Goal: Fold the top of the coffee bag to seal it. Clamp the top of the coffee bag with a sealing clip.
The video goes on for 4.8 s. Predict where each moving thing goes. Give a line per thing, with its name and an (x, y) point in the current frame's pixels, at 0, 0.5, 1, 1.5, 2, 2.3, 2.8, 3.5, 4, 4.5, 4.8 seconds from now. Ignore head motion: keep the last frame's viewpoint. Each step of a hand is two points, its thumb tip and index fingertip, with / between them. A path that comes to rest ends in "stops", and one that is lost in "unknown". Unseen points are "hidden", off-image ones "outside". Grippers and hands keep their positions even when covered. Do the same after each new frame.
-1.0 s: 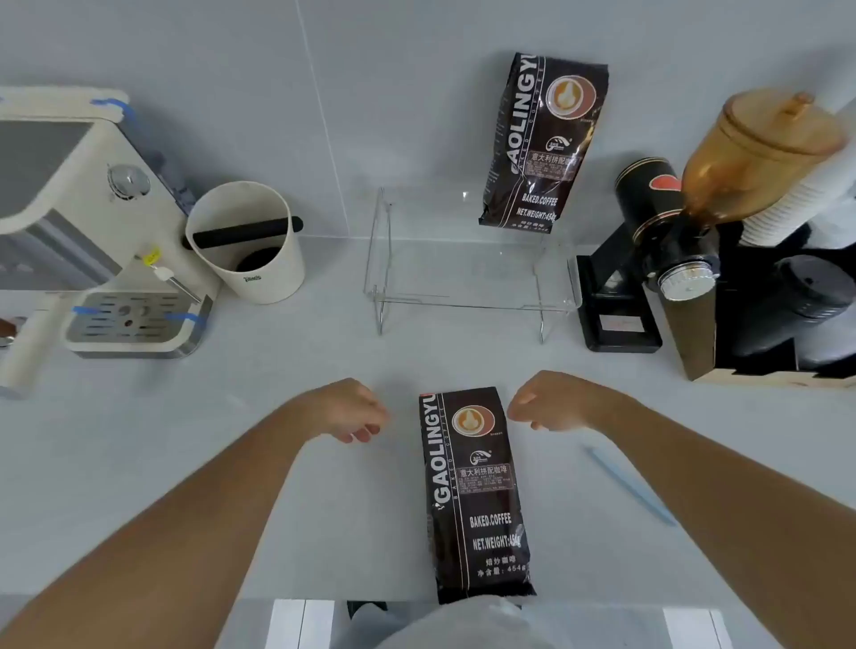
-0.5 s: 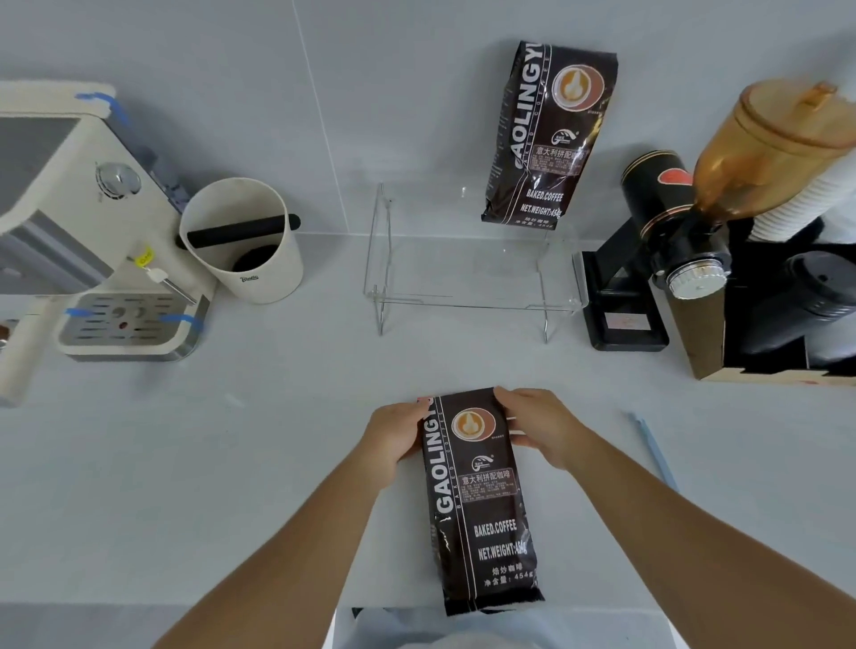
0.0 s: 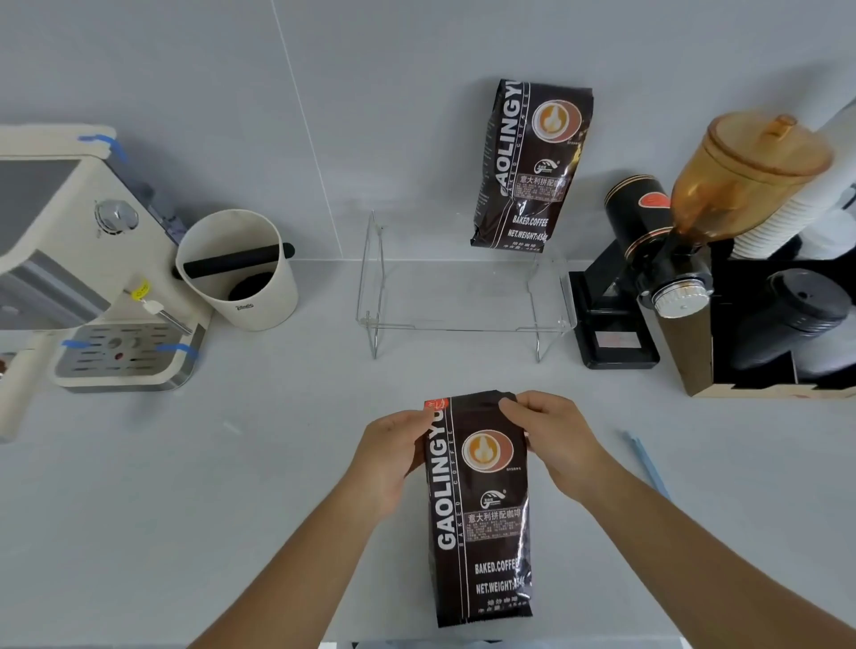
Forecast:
dark brown coffee bag: (480, 506) (493, 445) (490, 435) (491, 445) (493, 451) (495, 454) (494, 466) (498, 465) stops
light blue sealing clip: (649, 466) (649, 466) (649, 466) (649, 466) (649, 466) (649, 466) (649, 466) (649, 466) (648, 513) (665, 484) (670, 436)
left hand: (434, 415)/(448, 427) (447, 397)/(463, 409) (446, 397)/(456, 398) (452, 404)/(437, 391) (456, 404)/(468, 393) (468, 432)/(471, 403) (463, 435)/(472, 409) (455, 428)/(470, 430) (450, 425)/(470, 426) (450, 425)/(467, 423) (454, 427)/(473, 412)
right hand: (499, 402)/(500, 419) (542, 397)/(542, 419) (525, 401)/(525, 365) (514, 400)/(512, 403) (513, 397)/(514, 390) (509, 398)/(505, 394) (520, 436)/(501, 417) (604, 445)/(592, 430) (679, 519)/(674, 516) (685, 491)/(689, 505) (701, 448)/(694, 453)

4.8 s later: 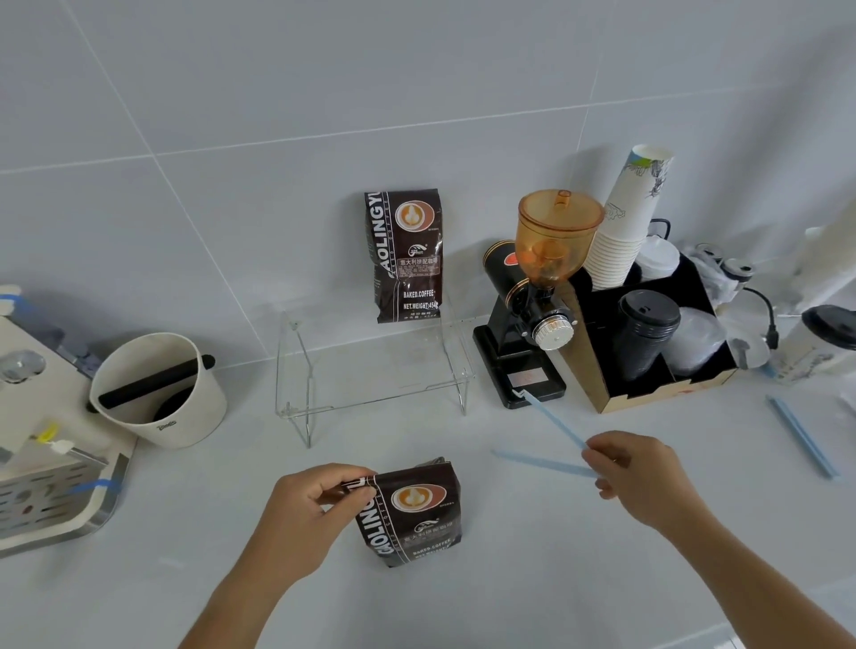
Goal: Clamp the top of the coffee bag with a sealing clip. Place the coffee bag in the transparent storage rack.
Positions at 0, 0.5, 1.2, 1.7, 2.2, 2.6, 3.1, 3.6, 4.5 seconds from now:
dark brown coffee bag: (412, 513) (410, 520) (409, 525) (407, 521) (402, 524) (404, 519) (404, 515) (410, 507) (353, 369)
light blue sealing clip: (559, 452) (442, 471) (392, 493) (390, 481) (381, 487) (391, 479) (389, 474) (394, 467) (326, 304)
left hand: (367, 493)/(378, 474) (366, 503)/(370, 492) (360, 499)/(374, 492) (365, 520)/(338, 478) (341, 500)/(339, 479) (342, 486)/(314, 496) (341, 491)/(341, 493) (379, 535)/(371, 500) (314, 401)/(313, 374)
right hand: (592, 457)/(586, 463) (485, 455)/(480, 457) (451, 500)/(431, 480) (441, 487)/(428, 477) (441, 482)/(429, 476) (435, 470)/(430, 464) (442, 479)/(427, 451) (448, 514)/(437, 470) (397, 378)/(375, 357)

